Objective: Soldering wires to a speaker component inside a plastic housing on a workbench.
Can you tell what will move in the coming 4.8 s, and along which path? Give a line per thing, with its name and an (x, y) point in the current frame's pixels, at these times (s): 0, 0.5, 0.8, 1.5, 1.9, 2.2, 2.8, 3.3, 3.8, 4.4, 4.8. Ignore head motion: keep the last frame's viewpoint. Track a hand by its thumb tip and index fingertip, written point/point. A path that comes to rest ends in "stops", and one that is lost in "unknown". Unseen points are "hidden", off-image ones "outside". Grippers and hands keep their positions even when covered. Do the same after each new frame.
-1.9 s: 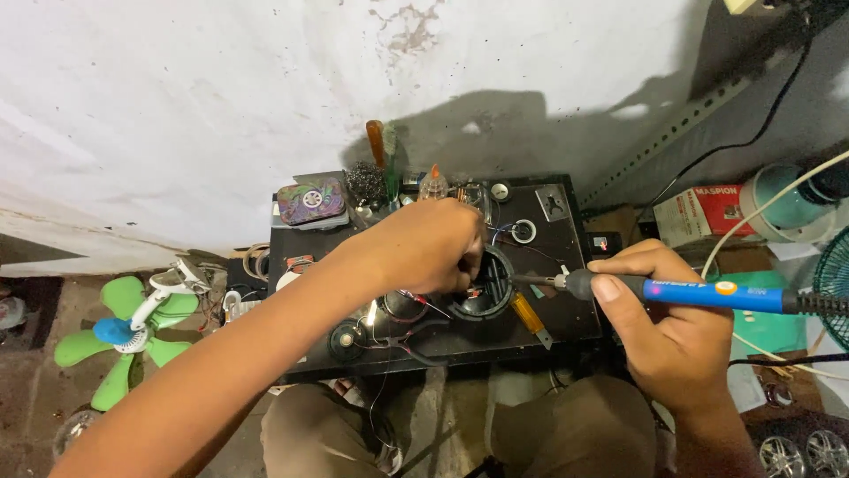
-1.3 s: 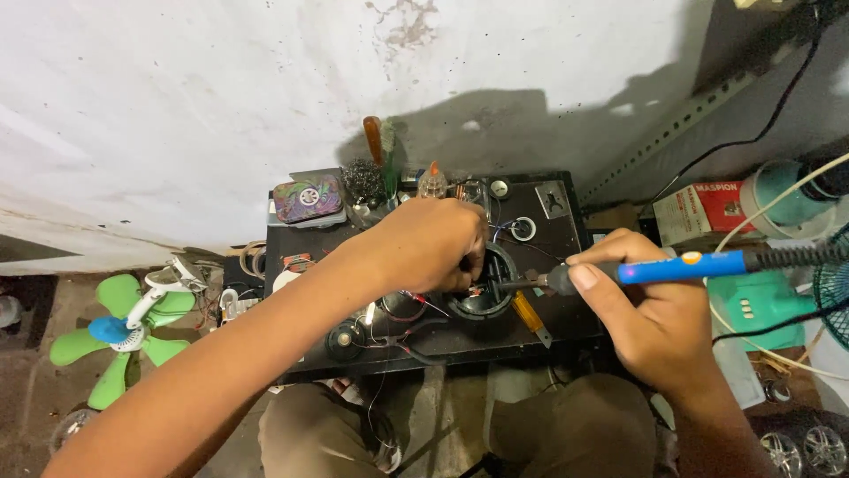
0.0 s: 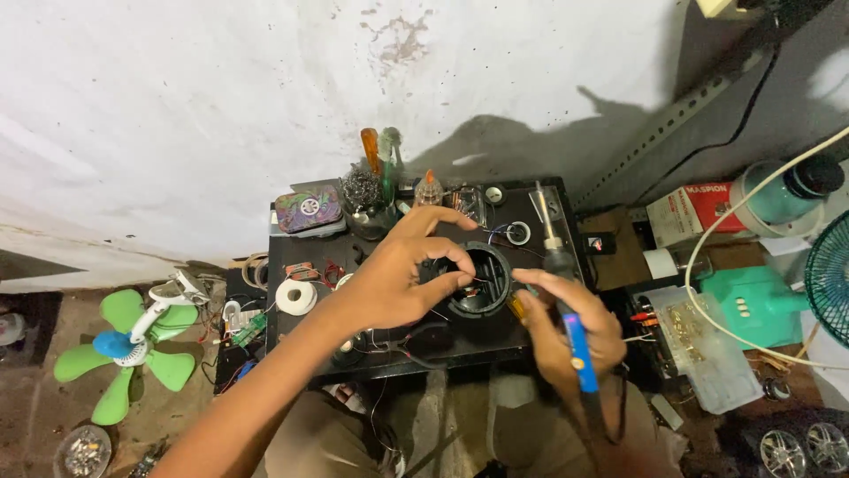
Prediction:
blue soldering iron: (572, 323) (534, 311) (532, 311) (558, 302) (699, 267) (639, 247) (585, 234) (570, 241) (559, 242) stops
left hand: (465, 277)/(474, 281) (475, 279)/(477, 275) (470, 283)/(471, 280) (462, 278)/(460, 276) (465, 272)/(455, 277) (466, 271)/(453, 274) (458, 274)/(463, 276) stops
right hand: (517, 297)/(540, 278) (484, 287)/(495, 273) (488, 282)/(493, 272) (522, 286)/(527, 257) (680, 263)/(641, 242) (610, 241)/(581, 248) (549, 230)/(532, 240) (533, 235)/(523, 249) (524, 238)/(515, 250) stops

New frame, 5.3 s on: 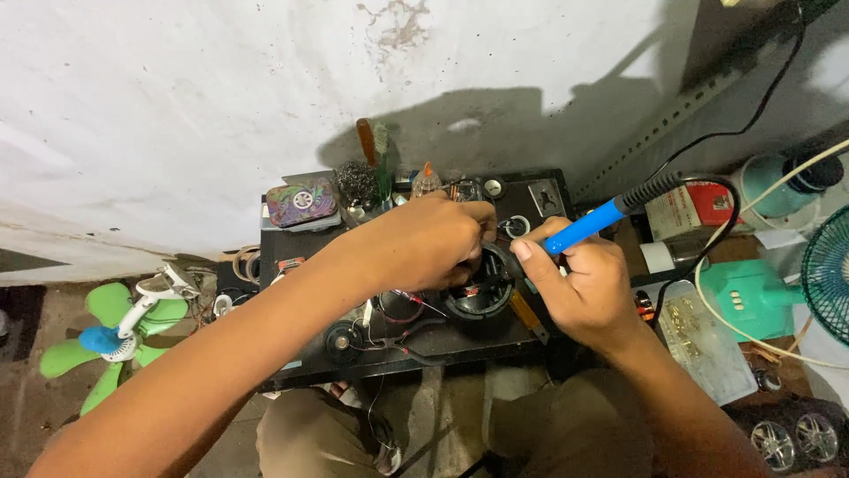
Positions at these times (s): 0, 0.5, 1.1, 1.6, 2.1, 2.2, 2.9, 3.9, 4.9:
blue soldering iron: (561, 240) (557, 241) (553, 241) (564, 240) (577, 241) (577, 242) (727, 272) (637, 257) (644, 258)
left hand: (459, 273)/(462, 270) (458, 272)/(463, 270) (458, 273)/(464, 268) (458, 274)/(464, 271) (464, 276)/(468, 270) (465, 277)/(469, 270) (429, 220)/(455, 205) (458, 273)/(477, 263) (466, 276)/(463, 265)
right hand: (525, 235)/(515, 248) (519, 236)/(513, 252) (518, 236)/(512, 253) (525, 236)/(520, 252) (538, 234)/(529, 255) (537, 236)/(529, 259) (694, 249)/(691, 224) (607, 232)/(606, 214) (614, 236)/(615, 217)

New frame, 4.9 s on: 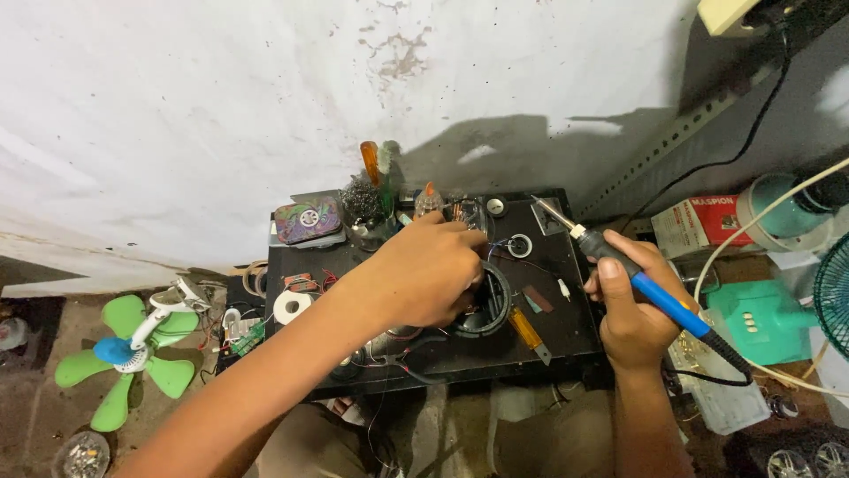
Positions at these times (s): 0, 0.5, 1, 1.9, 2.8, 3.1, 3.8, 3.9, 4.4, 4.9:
blue soldering iron: (639, 280) (644, 282) (652, 280) (637, 301) (534, 339) (530, 360) (529, 358) (528, 359) (528, 360) (536, 347)
round black plastic speaker housing: (478, 300) (478, 300) (478, 300) (478, 300) (464, 332) (465, 352) (466, 348) (465, 348) (466, 345) (471, 336)
left hand: (463, 295)/(460, 284) (464, 304)/(464, 282) (524, 327)/(530, 314) outside (458, 386)/(455, 291) (453, 366)/(463, 313) (454, 348)/(479, 295) (454, 347)/(478, 294) (453, 356)/(479, 286) (448, 330)/(459, 320)
right hand: (609, 257)/(610, 239) (615, 258)/(614, 239) (628, 257)/(641, 230) (613, 277)/(620, 245) (451, 375)/(514, 299) (447, 397)/(507, 331) (449, 393)/(504, 335) (449, 394)/(503, 334) (451, 391)/(503, 330) (454, 379)/(511, 314)

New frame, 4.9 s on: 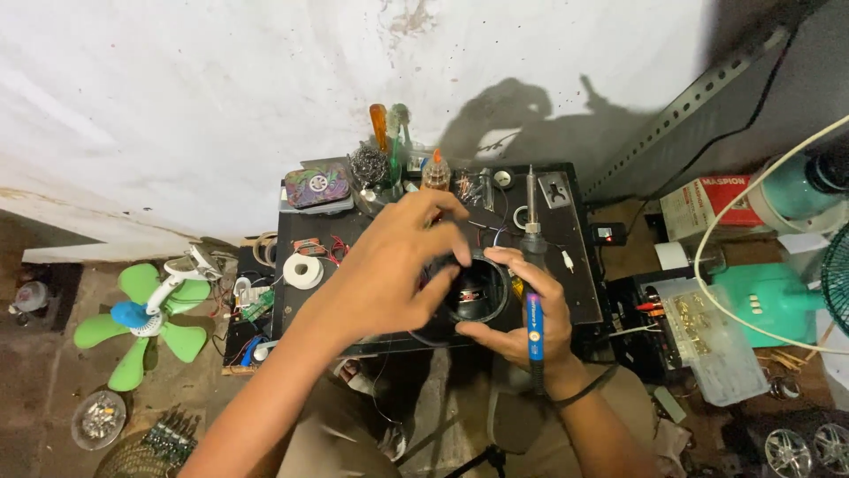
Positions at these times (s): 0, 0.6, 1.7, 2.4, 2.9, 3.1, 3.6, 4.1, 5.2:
blue soldering iron: (535, 295) (533, 291) (533, 296) (532, 297) (531, 291) (530, 287) (529, 266) (533, 260) (569, 257)
round black plastic speaker housing: (472, 289) (476, 286) (469, 286) (473, 287) (472, 281) (475, 277) (473, 263) stops
left hand: (449, 272)/(460, 262) (458, 307)/(458, 294) (403, 238)/(418, 228) (426, 275)/(437, 261) (456, 292)/(461, 236) (454, 283)/(460, 219) (439, 246)/(443, 185) (384, 400)/(386, 396) (397, 275)/(415, 251)
right hand: (454, 326)/(511, 262) (465, 324)/(513, 260) (453, 328)/(513, 263) (453, 327)/(513, 263) (453, 321)/(512, 258) (453, 315)/(513, 250) (456, 296)/(514, 228) (462, 302)/(514, 226) (532, 256)/(546, 220)

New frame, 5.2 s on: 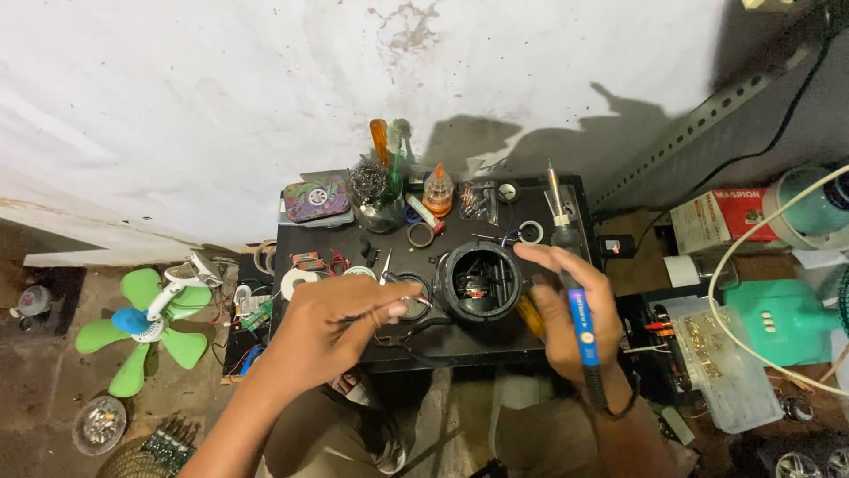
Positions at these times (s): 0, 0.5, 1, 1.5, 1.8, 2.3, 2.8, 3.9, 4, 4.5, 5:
blue soldering iron: (577, 295) (676, 320) (673, 307) (709, 315) (723, 316) (759, 340) (770, 351) (764, 353) (767, 352) (769, 341) (734, 329)
short thin wire: (409, 300) (453, 264) (474, 269) hidden hidden hidden hidden hidden hidden hidden hidden
left hand: (394, 310)/(414, 287) (446, 267)/(458, 257) (468, 272)/(472, 273) (412, 252)/(423, 244) (425, 257)/(432, 258) (452, 256)/(467, 266) (465, 262)/(474, 276) (474, 261)/(481, 281) (473, 267)/(485, 279) (478, 395)/(474, 383) (457, 399)/(440, 392)
right hand: (538, 292)/(553, 254) (644, 328)/(629, 270) (640, 301)/(611, 277) (676, 311)/(646, 280) (691, 308)/(661, 276) (724, 329)/(694, 292) (732, 339)/(699, 300) (727, 343)/(695, 302) (731, 342)/(698, 300) (728, 327)/(698, 290) (696, 316)/(671, 281)

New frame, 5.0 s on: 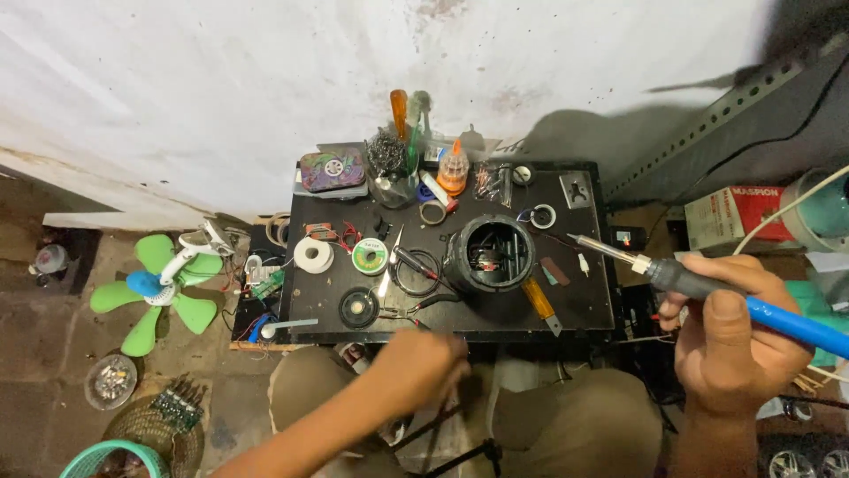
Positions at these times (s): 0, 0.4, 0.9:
left hand: (462, 370)/(446, 362) (458, 338)/(471, 336) (471, 325)/(471, 319)

